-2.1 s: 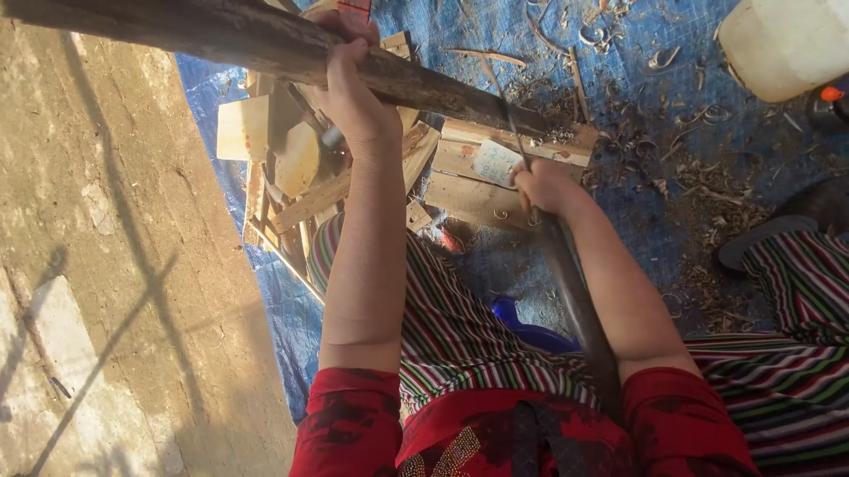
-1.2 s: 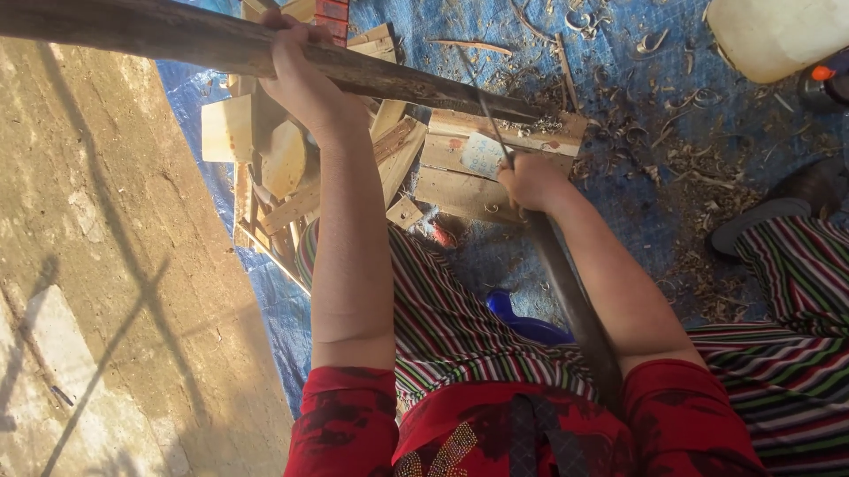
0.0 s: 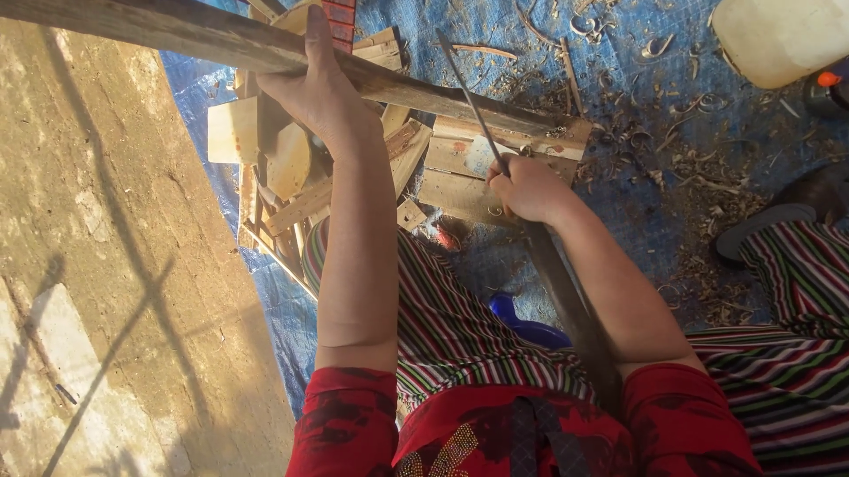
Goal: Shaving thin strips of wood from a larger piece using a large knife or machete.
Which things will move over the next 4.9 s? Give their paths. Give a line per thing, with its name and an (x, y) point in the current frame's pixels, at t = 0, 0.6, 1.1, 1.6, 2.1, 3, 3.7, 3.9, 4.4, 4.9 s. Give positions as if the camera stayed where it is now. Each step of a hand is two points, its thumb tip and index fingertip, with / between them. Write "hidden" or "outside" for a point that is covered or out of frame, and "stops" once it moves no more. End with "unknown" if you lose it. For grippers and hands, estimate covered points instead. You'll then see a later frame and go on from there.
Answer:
long-handled hooked machete: (533, 225) (530, 230) (531, 228) (524, 238) (529, 233) (547, 227) (543, 223) (541, 225) (542, 237) (532, 248)
left hand: (311, 22)/(279, 33) (306, 28)/(279, 41) (303, 29)/(276, 42) (319, 48)/(277, 33) (317, 48)/(275, 28) (312, 48)/(275, 28) (305, 49)/(270, 25) (308, 53)/(271, 28) (342, 43)/(311, 20) (344, 47)/(323, 22)
right hand: (500, 185)/(492, 187) (495, 188)/(490, 191) (496, 186)/(488, 191) (488, 197)/(484, 199) (495, 194)/(485, 196) (519, 184)/(507, 188) (512, 184)/(506, 190) (507, 174)/(521, 210) (511, 194)/(505, 194) (494, 204)/(489, 203)

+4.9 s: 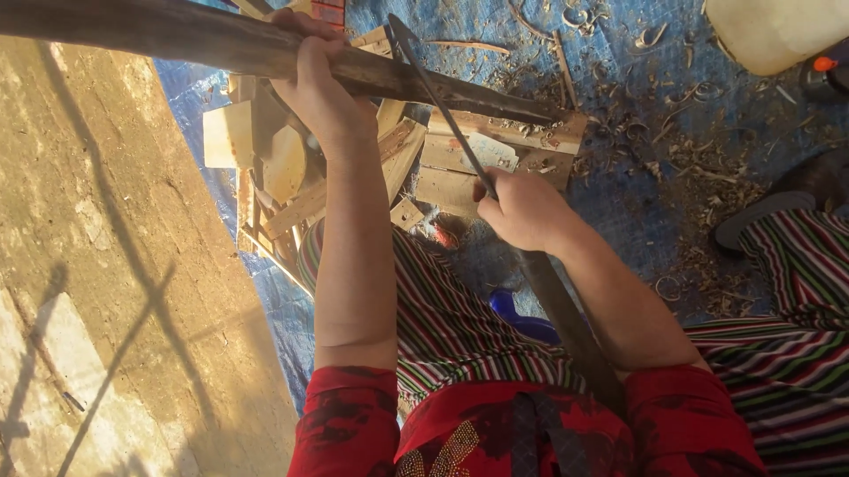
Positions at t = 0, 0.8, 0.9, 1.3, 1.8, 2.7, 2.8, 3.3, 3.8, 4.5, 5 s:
long dark wooden plank: (272, 53) (282, 48) (285, 48) (289, 46) (301, 45) (291, 48) (289, 54) (281, 56) (274, 54) (282, 59) (283, 56)
long-handled hooked machete: (527, 249) (566, 224) (561, 223) (553, 222) (547, 226) (545, 227) (537, 237) (542, 246) (531, 241) (537, 235) (531, 237)
left hand: (329, 53)/(306, 29) (347, 62)/(323, 26) (350, 62)/(333, 32) (355, 67)/(343, 35) (371, 97)/(362, 16) (371, 65)/(343, 17) (379, 71)/(358, 23) (363, 73)/(348, 35) (360, 78)/(349, 32) (357, 78)/(346, 32) (361, 80)/(358, 36)
right hand: (487, 206)/(482, 204) (542, 185)/(549, 209) (536, 183)/(542, 207) (521, 178)/(516, 190) (512, 177)/(501, 183) (519, 185)/(503, 189) (512, 196)/(495, 204) (513, 203)/(501, 209) (502, 200)/(482, 203) (509, 191)/(494, 199) (504, 194)/(484, 200)

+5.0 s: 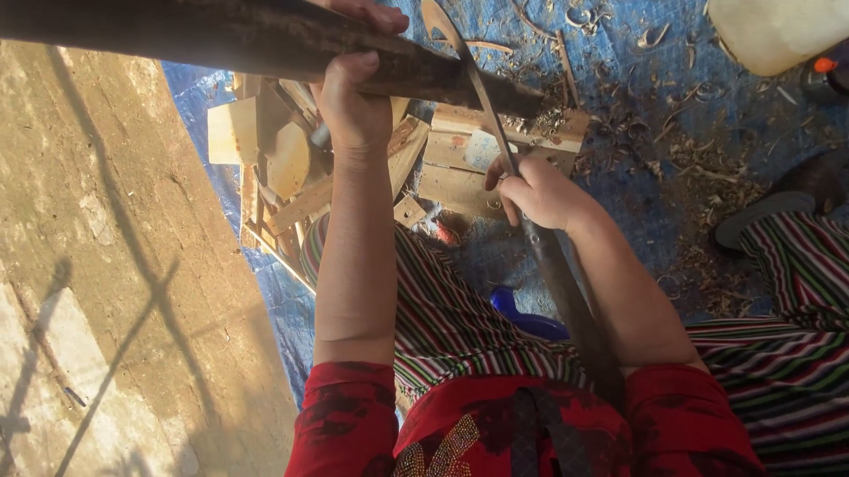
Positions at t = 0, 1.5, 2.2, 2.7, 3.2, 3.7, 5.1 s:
long dark wooden plank: (289, 40) (289, 46) (288, 50) (278, 52) (281, 54) (283, 54) (284, 60)
long-handled hooked machete: (535, 229) (549, 217) (546, 216) (545, 223) (548, 220) (556, 219) (557, 219)
left hand: (367, 65)/(364, 20) (366, 68)/(358, 26) (357, 70)/(349, 29) (349, 63)/(337, 23) (351, 66)/(336, 25) (356, 73)/(344, 31) (359, 79)/(348, 32)
right hand: (508, 186)/(488, 192) (525, 175)/(511, 183) (523, 174)/(511, 183) (516, 173)/(506, 181) (514, 156)/(495, 168) (529, 139)/(522, 157) (527, 142)/(516, 163)

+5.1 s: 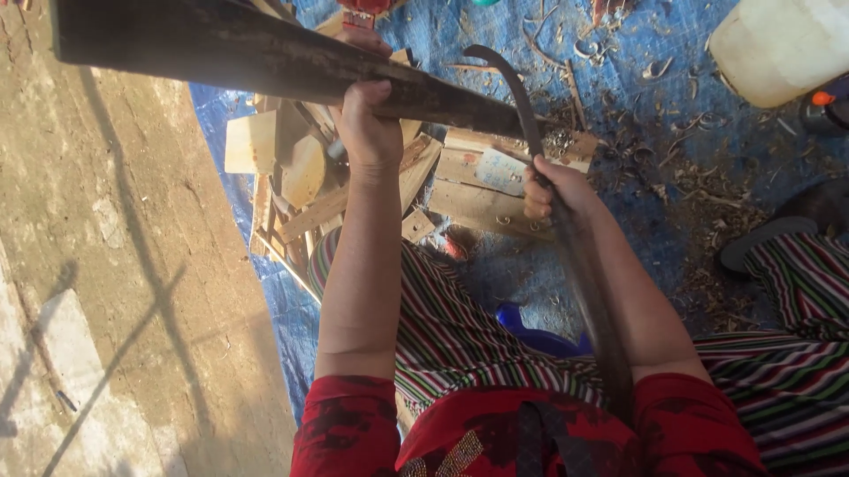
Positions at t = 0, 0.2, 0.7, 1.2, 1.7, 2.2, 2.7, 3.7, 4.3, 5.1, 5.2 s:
long dark wooden plank: (312, 69) (314, 60) (311, 61) (315, 59) (311, 62) (312, 55) (308, 64) (326, 63) (320, 56) (326, 58) (335, 64)
long-handled hooked machete: (566, 232) (556, 232) (569, 229) (545, 257) (544, 251) (540, 248) (552, 257) (551, 242) (550, 235) (544, 236) (540, 238)
left hand: (382, 89)/(374, 44) (383, 88)/(381, 46) (385, 89)/(375, 43) (393, 84)/(384, 39) (386, 84)/(377, 40) (390, 83)/(380, 36) (396, 95)/(395, 53) (407, 95)/(403, 52) (395, 90)/(392, 47) (413, 65)/(411, 38) (399, 92)/(391, 50)
right hand: (539, 156)/(527, 176) (518, 160)/(517, 180) (540, 154)/(531, 173) (514, 198)/(517, 151) (515, 194)/(507, 182) (511, 192)/(502, 186) (519, 193)/(513, 181) (520, 182)/(516, 176) (521, 175)/(520, 178) (513, 178)/(509, 182) (510, 178)/(510, 183)

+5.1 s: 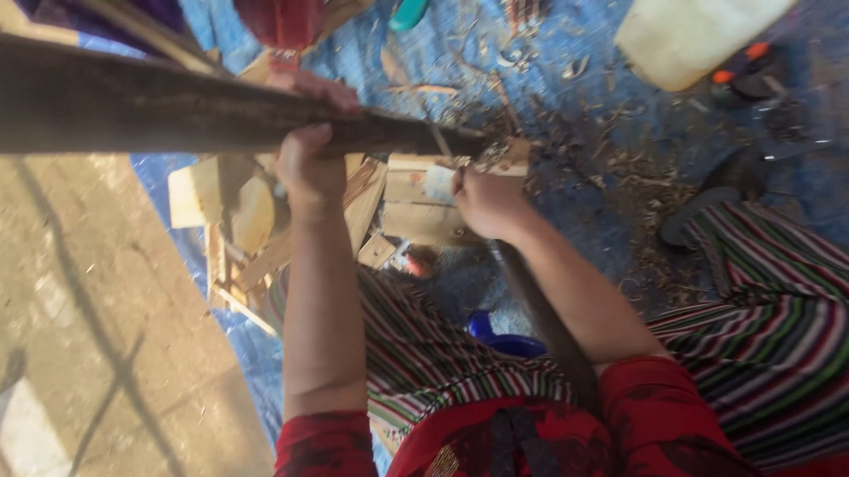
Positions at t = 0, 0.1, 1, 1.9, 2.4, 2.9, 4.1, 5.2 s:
long dark wooden plank: (245, 117) (257, 120) (243, 121) (234, 118) (231, 121) (237, 123) (222, 121) (225, 105)
long-handled hooked machete: (500, 248) (498, 249) (515, 243) (515, 237) (510, 242) (514, 246) (515, 238) (515, 233)
left hand: (333, 112)/(327, 87) (325, 137)/(312, 99) (312, 134)/(304, 94) (307, 131)/(301, 96) (311, 140)/(307, 106) (315, 138)/(309, 108) (299, 141)/(296, 107) (297, 124)/(296, 78)
right hand: (461, 197)/(459, 200) (459, 197)/(461, 201) (474, 189)/(481, 190) (482, 187)/(491, 194) (471, 188)/(481, 189) (474, 190)/(478, 195) (483, 187)/(494, 192) (483, 191)/(470, 157)

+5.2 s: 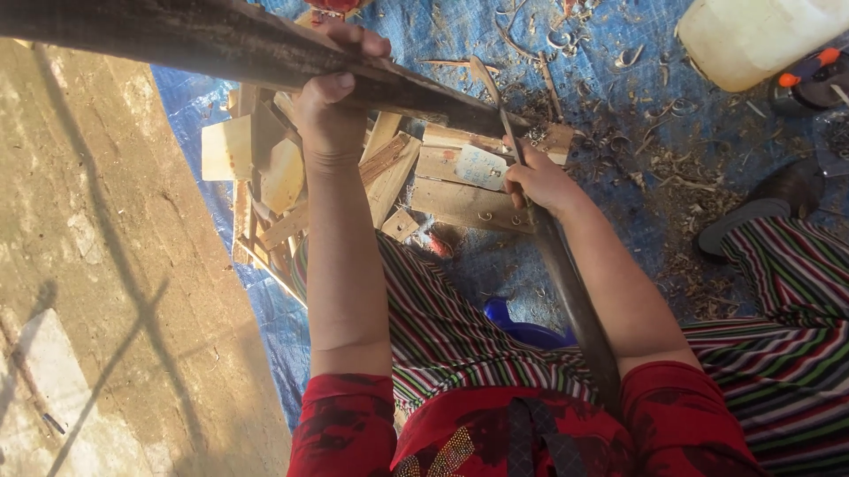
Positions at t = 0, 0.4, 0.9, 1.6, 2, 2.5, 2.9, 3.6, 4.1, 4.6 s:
long dark wooden plank: (275, 56) (276, 51) (271, 59) (265, 64) (263, 66) (272, 59) (293, 65) (276, 76) (270, 76) (274, 85)
long-handled hooked machete: (541, 223) (543, 224) (540, 227) (538, 236) (541, 230) (543, 224) (524, 249) (518, 252) (514, 250) (533, 235)
left hand: (344, 84)/(348, 35) (348, 78)/(355, 27) (331, 66)/(340, 43) (323, 73)/(333, 46) (319, 79)/(345, 57) (335, 72)/(351, 38) (353, 63)/(366, 49) (324, 61)/(344, 60) (319, 66)/(341, 62) (311, 72)/(329, 72)
right hand: (514, 177)/(503, 141) (518, 175)/(510, 165) (510, 180)/(509, 171) (503, 183)/(499, 166) (513, 182)/(506, 176) (513, 181)/(504, 176) (478, 196)/(466, 184) (469, 196)/(465, 193) (472, 198)/(466, 194) (498, 178)/(501, 191)

